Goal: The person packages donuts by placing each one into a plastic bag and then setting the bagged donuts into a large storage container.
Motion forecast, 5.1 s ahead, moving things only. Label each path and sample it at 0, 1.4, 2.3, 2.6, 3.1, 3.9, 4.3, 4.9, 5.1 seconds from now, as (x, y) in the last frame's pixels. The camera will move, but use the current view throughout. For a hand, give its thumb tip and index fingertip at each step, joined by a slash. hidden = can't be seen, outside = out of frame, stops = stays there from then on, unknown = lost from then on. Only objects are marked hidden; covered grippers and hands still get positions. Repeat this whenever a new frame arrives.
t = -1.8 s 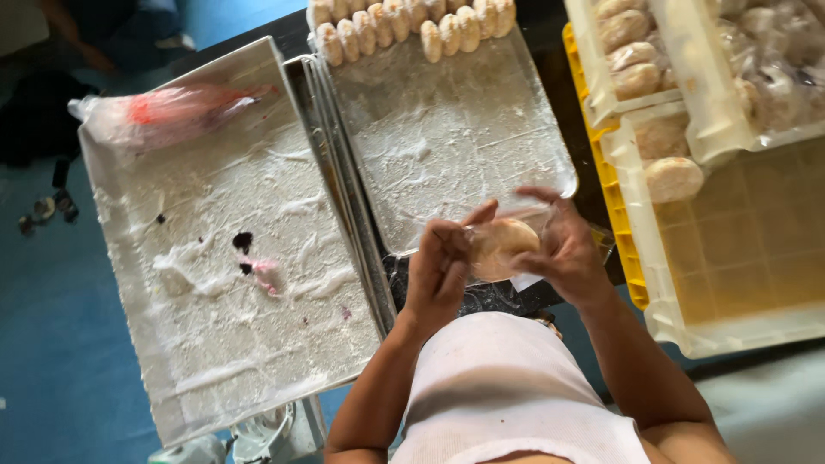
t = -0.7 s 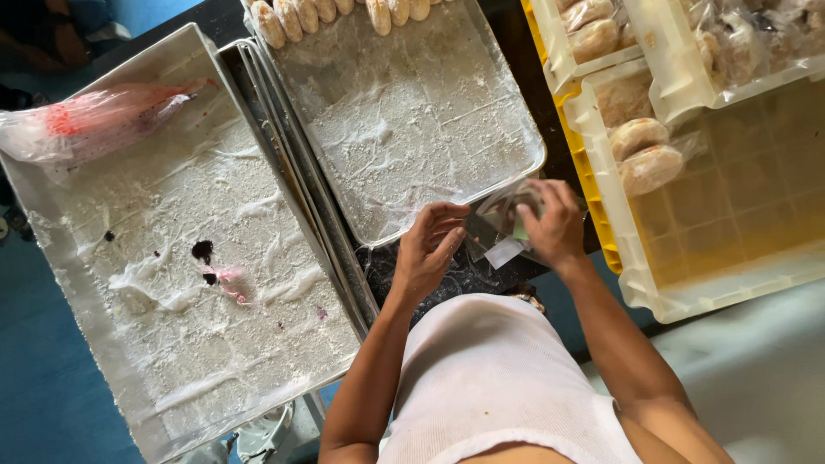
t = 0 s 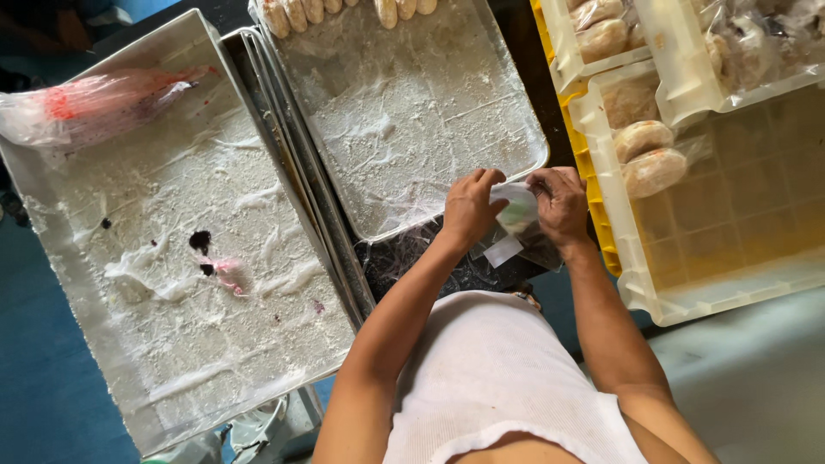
small clear plastic bag: (514, 206) (523, 207) (508, 191) (502, 197) (514, 199) (468, 207) (441, 203) (329, 151) (247, 126)
left hand: (506, 204)/(502, 183) (508, 197)/(506, 176) (491, 189)/(497, 184) (474, 178)/(478, 170) (502, 175)/(502, 172) (447, 174)/(455, 170) (444, 188)/(444, 181) (304, 116)/(294, 127) (210, 107)/(206, 117)
right hand: (525, 183)/(528, 184) (528, 202)/(540, 201) (521, 200)/(525, 196) (535, 204)/(536, 199) (534, 200)/(548, 180) (457, 203)/(464, 178) (508, 177)/(435, 183) (347, 207)/(308, 149) (331, 49)/(336, 34)

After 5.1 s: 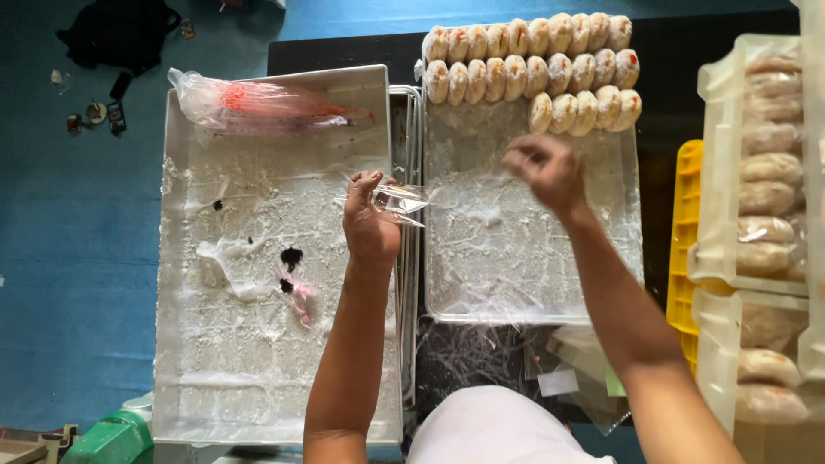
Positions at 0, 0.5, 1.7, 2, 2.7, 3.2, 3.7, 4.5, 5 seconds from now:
sugared donut: (540, 113) (516, 165) (476, 276) (485, 321) (513, 370) (504, 374) (495, 370) (492, 386) (533, 402)
small clear plastic bag: (401, 202) (423, 183) (483, 299) (487, 344) (513, 374) (506, 380) (497, 378) (499, 370) (534, 399)
left hand: (379, 176)/(370, 181) (390, 164)/(388, 166) (476, 310)/(496, 273) (477, 349)/(510, 335) (525, 403)/(505, 331) (523, 396)/(504, 337) (512, 390)/(497, 352) (510, 409)/(488, 354) (505, 400)/(531, 383)
right hand: (503, 164)/(512, 153) (520, 171)/(531, 164) (523, 352)/(524, 339) (524, 379)/(523, 370) (548, 349)/(544, 346) (564, 352)/(566, 346) (501, 367)/(493, 376) (543, 371)/(537, 348) (582, 379)/(583, 378)

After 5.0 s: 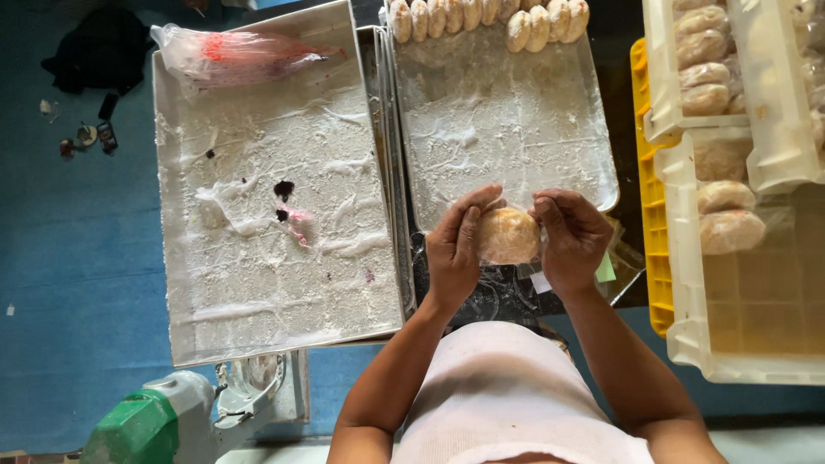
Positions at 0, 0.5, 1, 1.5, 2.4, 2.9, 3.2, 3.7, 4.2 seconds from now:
sugared donut: (507, 237) (550, 251) (720, 265) (735, 263) stops
small clear plastic bag: (507, 235) (548, 250) (727, 266) (740, 262) stops
small clear plastic bag: hidden hidden hidden hidden hidden (609, 248) (577, 242) (531, 248) (504, 251)
left hand: (472, 208)/(492, 190) (516, 236)/(520, 239) (559, 257)/(580, 239) (554, 251)/(555, 235) (568, 208)/(578, 189) (584, 215)/(605, 204) (580, 255)/(589, 229) (325, 363)/(310, 332) (309, 461)/(304, 404)
right hand: (542, 197)/(543, 196) (621, 218)/(606, 209) (762, 271)/(781, 241) (776, 276)/outside (588, 297)/(592, 291) (614, 261)/(634, 241) (569, 248)/(577, 242) (538, 244)/(542, 235) (508, 240)/(509, 227)

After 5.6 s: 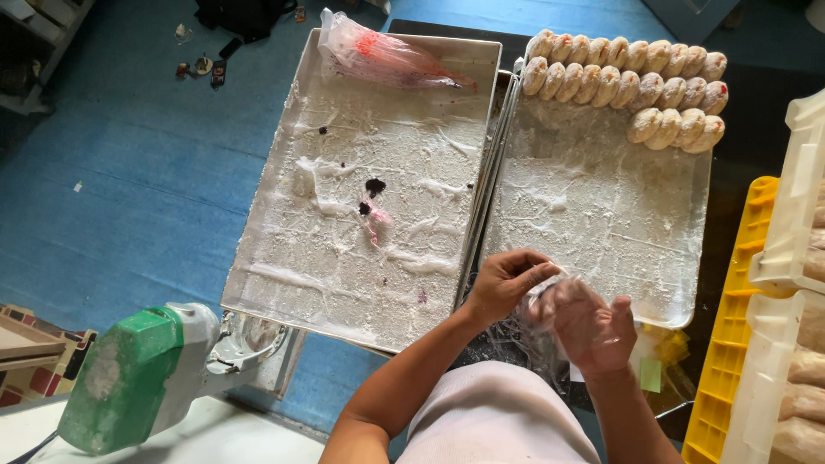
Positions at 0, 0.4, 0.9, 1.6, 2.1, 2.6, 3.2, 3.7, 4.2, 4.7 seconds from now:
sugared donut: (643, 125) (643, 125) (643, 125) (649, 122) (596, 171) (544, 282) (547, 273) (538, 271) (588, 323) (568, 331)
small clear plastic bag: (547, 299) (549, 305) (532, 241) (464, 178) (443, 180) (497, 233) (556, 295) (543, 282) (581, 325) (571, 331)
left hand: (556, 265)/(559, 264) (560, 284)/(568, 283) (513, 201)/(497, 207) (446, 149)/(435, 147) (422, 158)/(412, 159) (497, 265)/(498, 244) (546, 285)/(539, 242) (547, 272)/(552, 264) (558, 297)/(570, 283) (589, 325)/(592, 280)
right hand: (631, 298)/(559, 297) (626, 343)/(554, 264) (514, 291)/(515, 231) (641, 121)/(669, 111) (596, 173)/(625, 161) (560, 286)/(547, 263) (562, 296)/(568, 265) (551, 323)/(582, 276) (622, 342)/(611, 337) (630, 315)/(623, 312)

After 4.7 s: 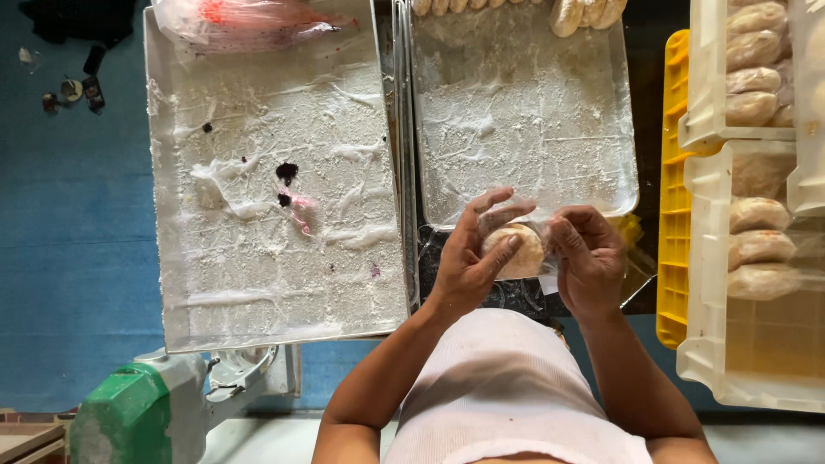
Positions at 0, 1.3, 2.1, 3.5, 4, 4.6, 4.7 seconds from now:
sugared donut: (513, 251) (481, 241) (549, 269) (758, 320) stops
small clear plastic bag: (518, 249) (495, 229) (545, 269) (762, 320) stops
left hand: (523, 241)/(515, 194) (490, 227)/(469, 192) (516, 238)/(520, 251) (592, 259)/(595, 241) (585, 253)/(589, 242) (567, 253)/(570, 240) (567, 254)/(571, 241)
right hand: (564, 216)/(556, 216) (544, 216)/(537, 207) (613, 248)/(600, 245) outside outside outside outside/(824, 238)

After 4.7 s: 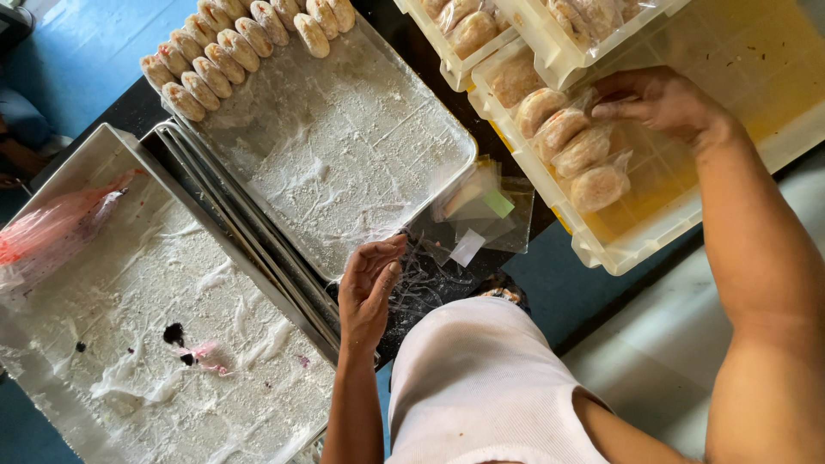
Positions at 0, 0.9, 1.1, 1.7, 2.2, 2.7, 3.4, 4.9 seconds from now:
small clear plastic bag: hidden hidden hidden hidden hidden (464, 224) (466, 211) (385, 260)
left hand: (394, 266)/(393, 251) (387, 269)/(385, 255) (387, 269)/(385, 256) (408, 241)/(402, 228) (420, 221)/(409, 207) (357, 207)/(350, 197) (365, 230)/(359, 219) (342, 236)/(365, 234)
right hand: (595, 108)/(589, 98) (622, 65)/(613, 65) (645, 79)/(643, 69) (475, 233)/(480, 222) (485, 235)/(486, 228) (456, 218)/(450, 186) (457, 211)/(462, 209) (379, 257)/(382, 245)

